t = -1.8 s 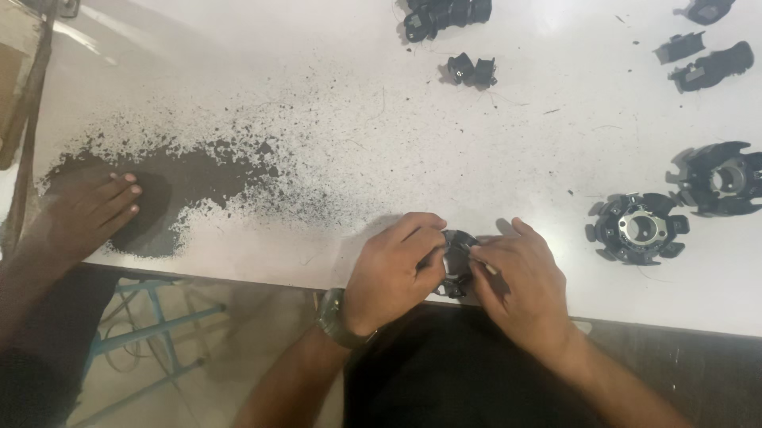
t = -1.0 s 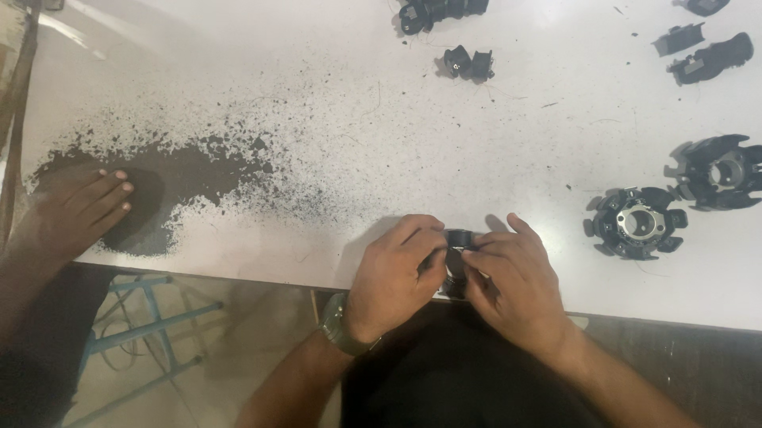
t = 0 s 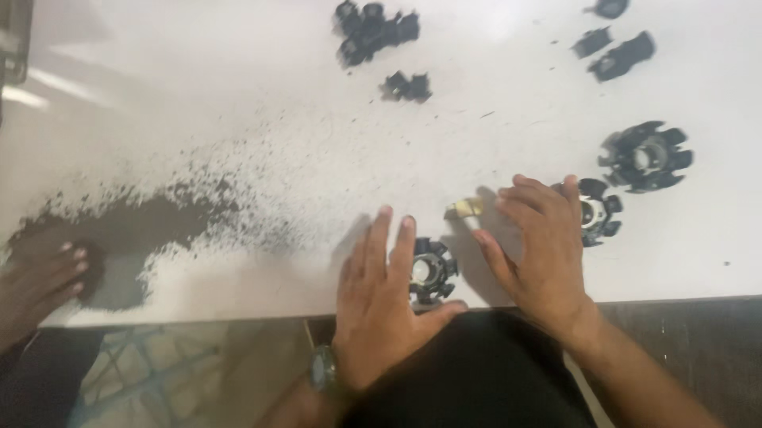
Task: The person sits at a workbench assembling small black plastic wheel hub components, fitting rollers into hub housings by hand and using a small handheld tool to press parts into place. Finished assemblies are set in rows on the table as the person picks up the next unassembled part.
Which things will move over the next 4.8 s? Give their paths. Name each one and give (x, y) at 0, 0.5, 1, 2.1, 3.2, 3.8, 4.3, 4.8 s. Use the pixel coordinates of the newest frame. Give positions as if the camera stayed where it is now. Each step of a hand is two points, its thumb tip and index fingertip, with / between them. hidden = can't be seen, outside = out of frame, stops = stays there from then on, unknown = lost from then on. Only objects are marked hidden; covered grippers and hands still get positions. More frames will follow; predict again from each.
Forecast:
black toothed hub with metal centre: (425, 270) (645, 151) (646, 143) hidden hidden hidden hidden hidden
black toothed hub with metal centre: (594, 212) (646, 234) (678, 144) (713, 61) stops
small blade tool with yellowish handle: (466, 209) (466, 209) (466, 209) (546, 249) (505, 241) (478, 242) (486, 288) (479, 297)
small black plastic roller: (419, 87) (419, 87) (419, 87) (456, 125) (448, 243) (463, 263) (458, 265) (456, 261)
left hand: (453, 302)/(404, 222) (646, 202)/(655, 99) (457, 163)/(457, 141) (454, 158)/(461, 128) (438, 256)/(447, 228) (446, 272)/(456, 261) (446, 283)/(444, 270) (446, 281)/(444, 274)
right hand: (486, 233)/(504, 205) (603, 262)/(639, 242) (633, 188)/(675, 155) (548, 258)/(538, 241) (507, 260)/(517, 240) (466, 286)/(476, 255) (480, 293)/(489, 283) (470, 294)/(475, 280)

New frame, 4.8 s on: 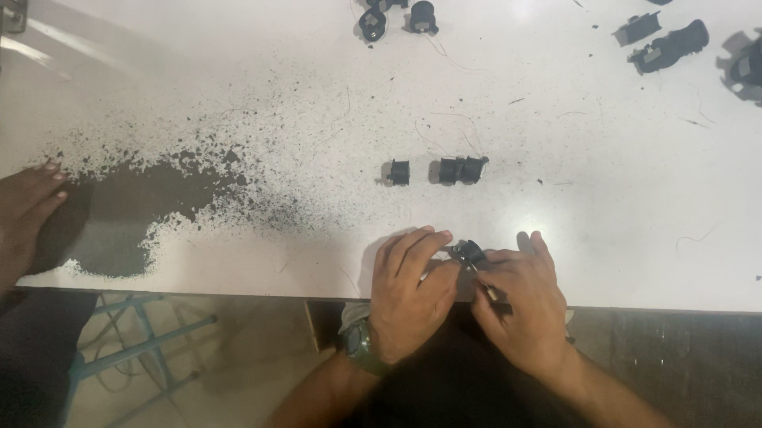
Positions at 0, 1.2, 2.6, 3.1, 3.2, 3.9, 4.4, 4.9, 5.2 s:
small blade tool with yellowish handle: (489, 291) hidden (492, 244) (491, 246) (491, 245) (488, 246) (502, 243) (495, 298) (545, 260)
small black plastic roller: (468, 253) (462, 254) (482, 265) (485, 267) (484, 266) (486, 267) (483, 268) (475, 271) (523, 229)
left hand: (456, 273)/(454, 265) (447, 268)/(448, 258) (447, 278)/(453, 264) (448, 273)/(449, 267) (446, 280)/(446, 271) (459, 285)/(461, 271) (455, 274)/(448, 269) (464, 281)/(459, 273) (473, 259)/(465, 234)
right hand: (478, 287)/(485, 274) (473, 287)/(472, 278) (469, 283)/(485, 252) (470, 284)/(485, 258) (469, 285)/(485, 259) (470, 287)/(482, 260) (483, 282)/(494, 262) (485, 293)/(492, 285) (528, 249)/(537, 238)

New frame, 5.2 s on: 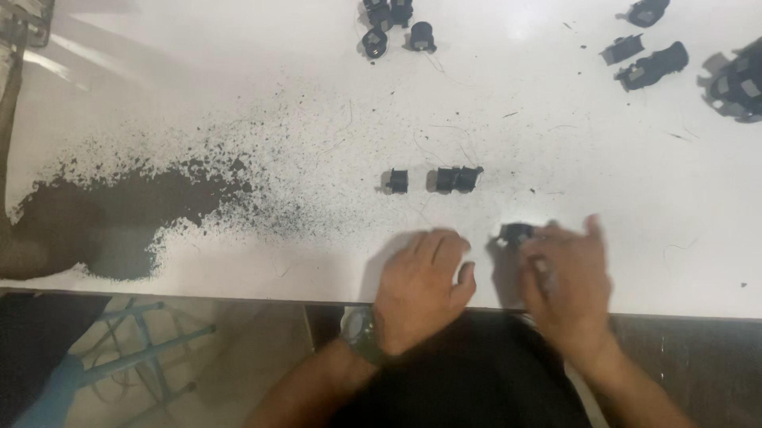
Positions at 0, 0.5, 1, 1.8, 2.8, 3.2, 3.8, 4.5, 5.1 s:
small blade tool with yellowish handle: (539, 266) (549, 224) (483, 241) (485, 294) (490, 306) (492, 281) (495, 245) (499, 252) (494, 311)
small black plastic roller: (516, 234) (687, 70) stops
small black plastic roller: (467, 180) (466, 221) (466, 261) (469, 266) (471, 266) (470, 266) (477, 265) (479, 270) (477, 272)
left hand: (469, 265)/(462, 241) (458, 206)/(465, 194) (446, 275)/(437, 239) (458, 287)/(456, 276) (457, 280)/(453, 277) (458, 282)/(459, 275) (462, 266)/(464, 255) (461, 273)/(458, 264) (463, 285)/(455, 281)
right hand: (523, 257)/(532, 246) (554, 248)/(542, 236) (471, 286)/(475, 251) (483, 303)/(488, 288) (481, 302)/(485, 292) (482, 300)/(480, 292) (478, 286)/(484, 253) (481, 291)/(489, 260) (484, 303)/(491, 292)

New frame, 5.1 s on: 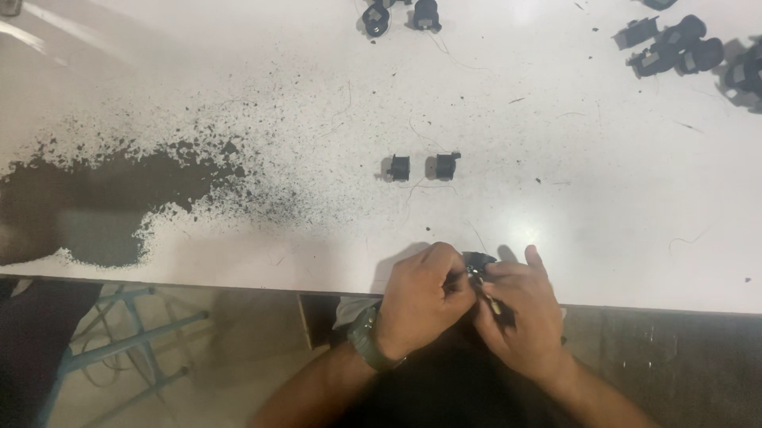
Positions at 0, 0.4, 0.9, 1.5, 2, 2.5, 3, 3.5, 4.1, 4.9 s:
small blade tool with yellowish handle: (493, 303) (515, 264) (524, 226) (497, 235) (502, 236) (492, 287) (492, 293) (478, 287) (504, 275) (494, 244)
small black plastic roller: (477, 264) (502, 237) (661, 87) stops
small black plastic roller: (445, 165) (445, 165) (459, 209) (476, 253) (481, 253) (475, 254) (476, 255) (474, 256) (477, 258) (476, 262)
left hand: (462, 276)/(455, 272) (466, 262)/(460, 263) (458, 223)/(462, 194) (454, 284)/(454, 279) (466, 268)/(476, 250) (458, 274)/(456, 261) (466, 279)/(466, 270) (458, 270)/(460, 263) (456, 275)/(454, 263) (462, 280)/(462, 271)
right hand: (482, 294)/(491, 284) (503, 260)/(512, 246) (519, 258)/(513, 238) (477, 274)/(487, 245) (481, 274)/(491, 245) (482, 289)/(493, 272) (482, 287)/(489, 273) (477, 299)/(479, 289) (491, 283)/(488, 275) (476, 287)/(486, 257)

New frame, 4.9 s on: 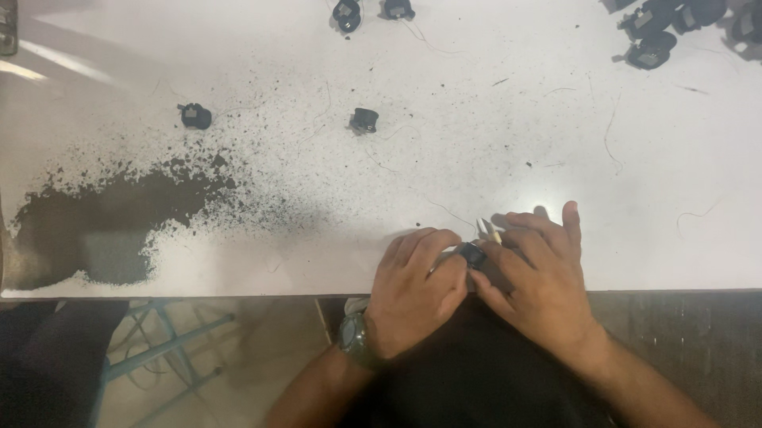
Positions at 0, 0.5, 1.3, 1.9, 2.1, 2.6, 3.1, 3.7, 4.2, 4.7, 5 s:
small blade tool with yellowish handle: (493, 233) (494, 233) (508, 244) (490, 286) (490, 287) (489, 288) (545, 193) (506, 219) (533, 234) (502, 283) (499, 282)
small black plastic roller: (470, 254) (473, 255) (470, 255) (471, 254) (472, 254) (474, 254) (618, 17) stops
small black plastic roller: (364, 120) (364, 120) (364, 120) (364, 120) (364, 120) (364, 120) (377, 123) (487, 242) (478, 242) stops
left hand: (460, 273)/(458, 264) (453, 263)/(450, 242) (452, 259)/(447, 253) (455, 262)/(452, 253) (456, 266)/(452, 257) (460, 264)/(456, 260) (371, 134)/(385, 107) (471, 257)/(469, 242) (467, 278)/(455, 251) (464, 260)/(463, 250) (461, 256)/(465, 243)
right hand: (478, 277)/(485, 246) (479, 275)/(486, 244) (493, 269)/(497, 253) (481, 286)/(490, 272) (481, 287)/(488, 275) (484, 283)/(484, 274) (553, 210)/(543, 203) (485, 260)/(501, 234) (510, 262)/(515, 240) (489, 275)/(498, 263) (487, 275)/(495, 263)

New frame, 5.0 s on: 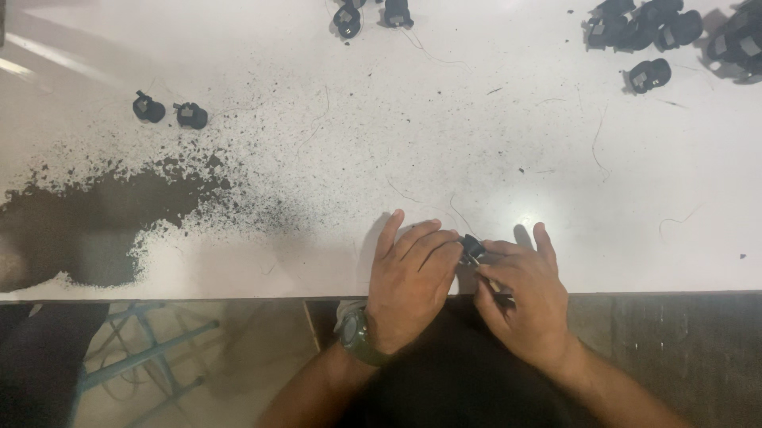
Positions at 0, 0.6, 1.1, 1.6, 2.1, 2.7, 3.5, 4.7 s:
small blade tool with yellowish handle: (492, 285) (487, 291) (487, 291) (470, 277) (499, 259) (477, 230) (478, 235) (490, 292)
left hand: (455, 259)/(459, 247) (451, 275)/(450, 267) (455, 268)/(452, 260) (449, 270)/(453, 258) (452, 271)/(431, 243) (455, 276)/(443, 237) (448, 276)/(448, 267) (455, 272)/(446, 267)
right hand: (480, 278)/(488, 266) (477, 287)/(481, 275) (475, 284)/(482, 278) (473, 287)/(477, 285) (495, 271)/(488, 259) (464, 276)/(471, 242) (466, 279)/(473, 248) (481, 286)/(484, 276)

